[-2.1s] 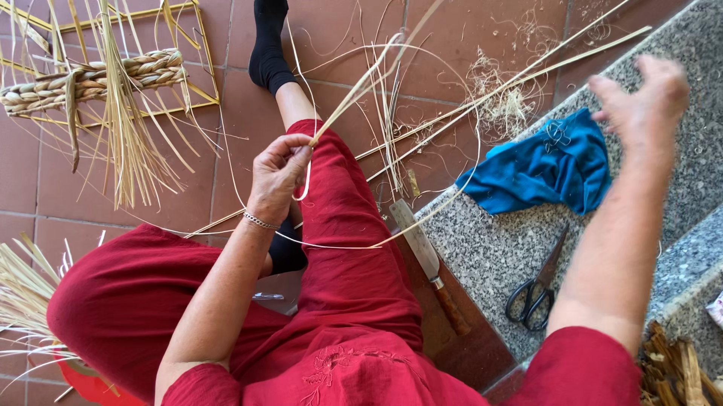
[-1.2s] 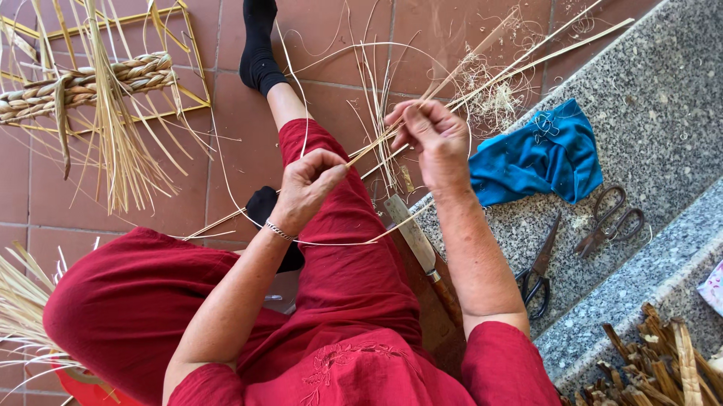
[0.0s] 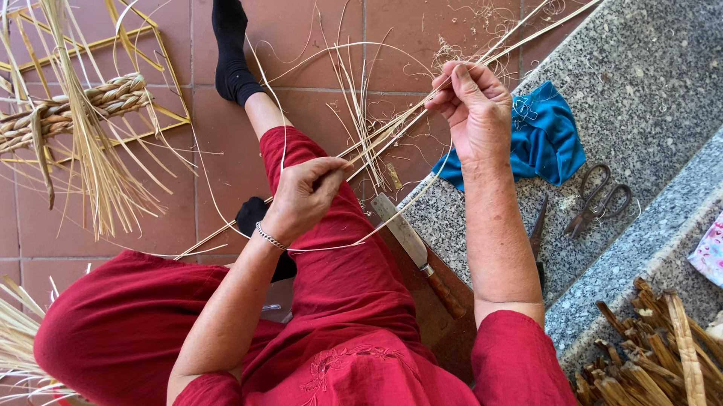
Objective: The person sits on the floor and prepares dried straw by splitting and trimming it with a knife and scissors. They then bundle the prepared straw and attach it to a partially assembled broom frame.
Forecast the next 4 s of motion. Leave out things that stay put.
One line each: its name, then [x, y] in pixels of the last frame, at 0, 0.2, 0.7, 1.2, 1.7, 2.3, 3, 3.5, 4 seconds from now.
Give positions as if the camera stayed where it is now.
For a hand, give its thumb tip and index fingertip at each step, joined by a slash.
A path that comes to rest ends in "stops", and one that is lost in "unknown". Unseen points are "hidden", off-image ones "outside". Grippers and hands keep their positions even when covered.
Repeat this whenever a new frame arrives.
long thin straw strip: [390, 130] [393, 126] [368, 135] [368, 131] [359, 134] [363, 134] [371, 147] [311, 125] [109, 122]
large black-handled scissors: [537, 248] [537, 248] [537, 248] [545, 263] [556, 247] [418, 212] [417, 177] [513, 200] [518, 223]
left hand: [341, 175]/[346, 165] [342, 166]/[345, 160] [339, 161]/[340, 156] [344, 158]/[344, 157] [338, 159]/[337, 156] [338, 165]/[340, 161] [344, 171]/[346, 168] [296, 148]/[306, 141] [122, 139]/[120, 132]
right hand: [461, 69]/[451, 69] [481, 68]/[472, 63] [520, 216]/[525, 216] [515, 280]/[531, 273] [547, 261]/[538, 234] [403, 237]/[397, 204] [425, 197]/[397, 171] [489, 211]/[512, 202] [505, 233]/[523, 226]

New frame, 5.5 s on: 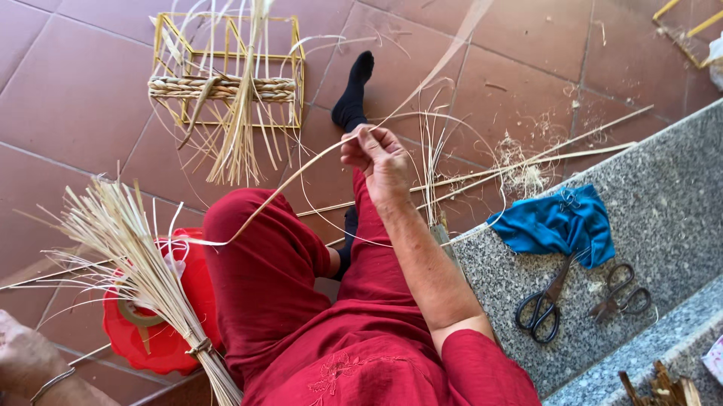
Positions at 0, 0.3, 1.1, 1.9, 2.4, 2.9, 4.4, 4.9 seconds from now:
long thin straw strip: [345, 141] [306, 165] [331, 154] [306, 167] [305, 179] [332, 179] [359, 200] [329, 216]
cleaver knife with wooden handle: [443, 239] [443, 239] [443, 239] [443, 239] [443, 239] [443, 239] [349, 254] [372, 226]
left hand: [2, 307]/[8, 307] [216, 222]/[198, 200] [279, 211]/[276, 201] [260, 209]/[263, 200] [280, 211]/[287, 207] [309, 205]/[316, 199] [313, 241]/[302, 218] [296, 254]/[301, 250]
right hand: [366, 130]/[361, 128] [307, 167]/[303, 168] [410, 132]/[393, 103] [548, 69]/[534, 75] [584, 108]/[578, 119] [535, 199]/[540, 199] [346, 241]/[336, 217] [368, 216]/[355, 194]

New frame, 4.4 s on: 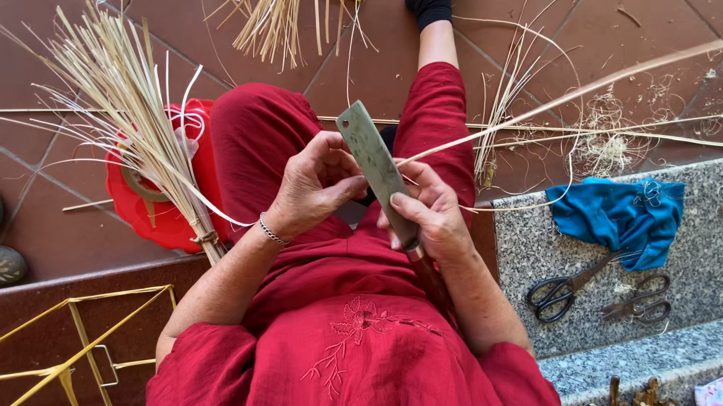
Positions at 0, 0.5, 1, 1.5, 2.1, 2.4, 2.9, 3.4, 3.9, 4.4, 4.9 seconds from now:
long thin straw strip: [435, 150] [390, 157] [410, 166] [421, 160] [441, 154] [457, 147] [429, 159] [448, 151] [477, 141] [448, 149] [472, 147]
cleaver knife with wooden handle: [395, 205] [435, 186] [383, 217] [405, 205] [432, 193] [444, 187] [403, 205] [437, 189] [462, 182] [438, 193] [460, 187]
left hand: [362, 181]/[357, 149] [337, 187]/[343, 183] [352, 199]/[357, 190] [347, 210]/[351, 206] [322, 217]/[329, 217] [318, 216]/[328, 208] [369, 197]/[377, 190] [353, 208]/[361, 209] [331, 212]/[342, 212] [359, 210]/[367, 198] [350, 210]/[357, 202]
right hand: [401, 195]/[396, 158] [439, 176]/[433, 140] [384, 208]/[379, 183] [404, 197]/[403, 171] [433, 183]/[437, 159] [442, 177]/[452, 152] [403, 198]/[405, 174] [435, 181]/[442, 158] [458, 171]/[467, 148] [434, 179]/[438, 154] [457, 173]/[461, 155]

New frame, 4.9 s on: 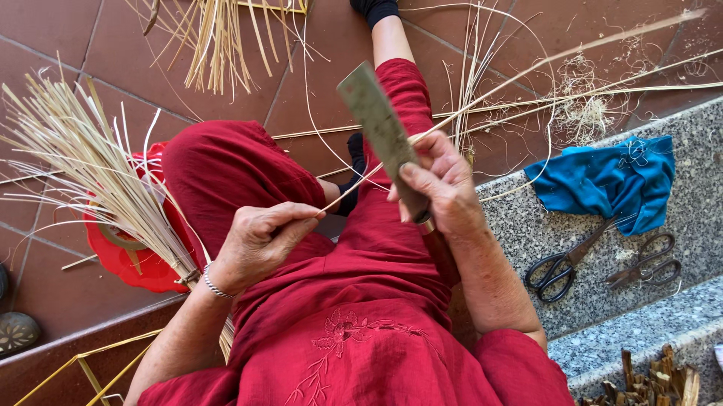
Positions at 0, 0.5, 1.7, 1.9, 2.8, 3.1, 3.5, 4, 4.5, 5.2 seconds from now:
long thin straw strip: [418, 136] [424, 143] [352, 124] [369, 132] [388, 155] [373, 154] [386, 151] [385, 157] [391, 165] [390, 179]
cleaver knife with wooden handle: [407, 180] [463, 147] [449, 177] [393, 214] [493, 163] [586, 167] [392, 212] [447, 166] [433, 186] [384, 223]
left hand: [313, 222]/[318, 213] [293, 229]/[300, 218] [299, 194]/[301, 184] [318, 198]/[321, 186] [325, 201]/[336, 199] [323, 201]/[329, 196] [339, 197]/[338, 190] [338, 199]/[338, 193] [337, 204]/[338, 195] [350, 210]/[358, 202]
right hand: [408, 166]/[410, 147] [464, 138]/[472, 115] [453, 165]/[443, 124] [398, 210]/[387, 154] [507, 141]/[521, 102] [628, 127]/[656, 84] [396, 210]/[403, 142] [454, 162]/[463, 120] [441, 171]/[430, 134] [382, 215]/[377, 191]

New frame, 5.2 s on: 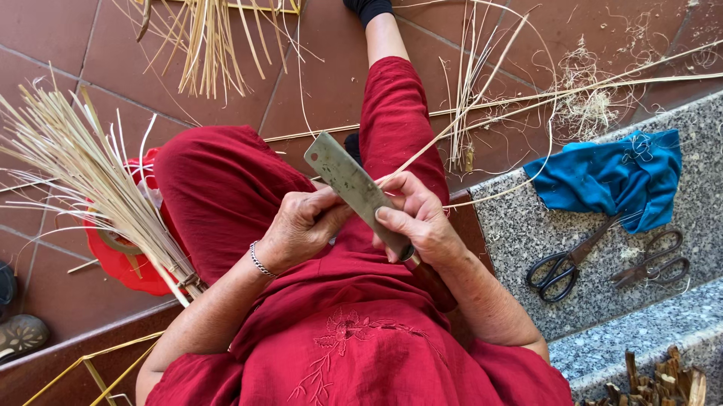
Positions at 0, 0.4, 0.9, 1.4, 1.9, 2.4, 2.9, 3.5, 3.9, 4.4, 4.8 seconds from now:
long thin straw strip: [390, 177] [389, 180] [364, 210] [383, 192] [361, 216] [359, 218] [353, 220] [358, 208] [368, 208] [366, 219] [362, 217]
cleaver knife with wooden handle: [384, 222] [388, 222] [409, 203] [383, 223] [398, 210] [420, 194] [427, 191] [412, 194] [398, 218] [404, 209] [408, 211]
left hand: [350, 210]/[357, 201] [351, 217]/[355, 212] [345, 227]/[351, 225] [351, 218]/[359, 208] [345, 230]/[353, 227] [333, 238]/[342, 237] [320, 243]/[329, 244] [348, 227]/[353, 218] [359, 214]/[367, 214] [355, 227]/[364, 230] [346, 226]/[355, 229]
right hand: [382, 214]/[377, 189] [387, 211]/[383, 188] [409, 191]/[407, 173] [379, 214]/[376, 195] [403, 197]/[402, 186] [421, 184]/[422, 174] [430, 178]/[431, 169] [414, 184]/[416, 172] [398, 206]/[396, 187] [408, 203]/[408, 188] [412, 201]/[410, 182]

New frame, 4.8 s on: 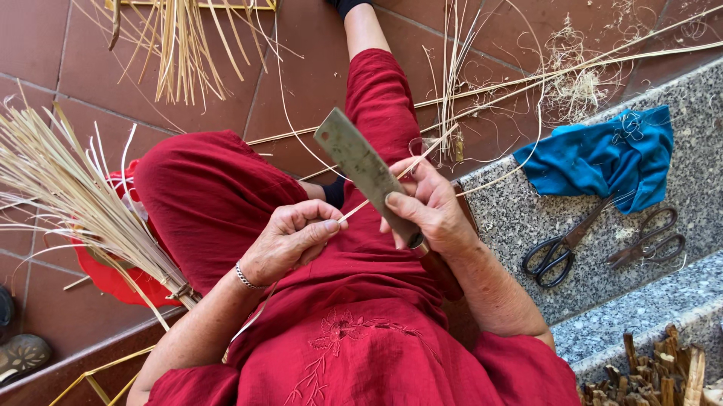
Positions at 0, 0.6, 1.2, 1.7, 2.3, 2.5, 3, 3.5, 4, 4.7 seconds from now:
long thin straw strip: [348, 214] [346, 221] [338, 222] [347, 208] [352, 226] [353, 228] [345, 219] [365, 204] [368, 186] [370, 190]
cleaver knife with wooden handle: [393, 205] [403, 196] [500, 151] [422, 198] [408, 203] [409, 206] [505, 160] [438, 184] [459, 184] [360, 230]
left hand: [332, 224]/[342, 227] [329, 231]/[340, 232] [312, 236]/[323, 240] [329, 221]/[339, 229] [333, 237]/[344, 243] [334, 241]/[346, 246] [319, 241]/[330, 246] [338, 222]/[346, 222] [322, 224]/[329, 229] [332, 224]/[341, 227]
right hand: [396, 195]/[394, 176] [404, 188]/[398, 184] [501, 131]/[487, 127] [429, 189]/[420, 152] [414, 192]/[412, 182] [415, 193]/[412, 184] [507, 144]/[496, 133] [444, 170]/[443, 153] [475, 155]/[452, 133] [362, 218]/[355, 201]

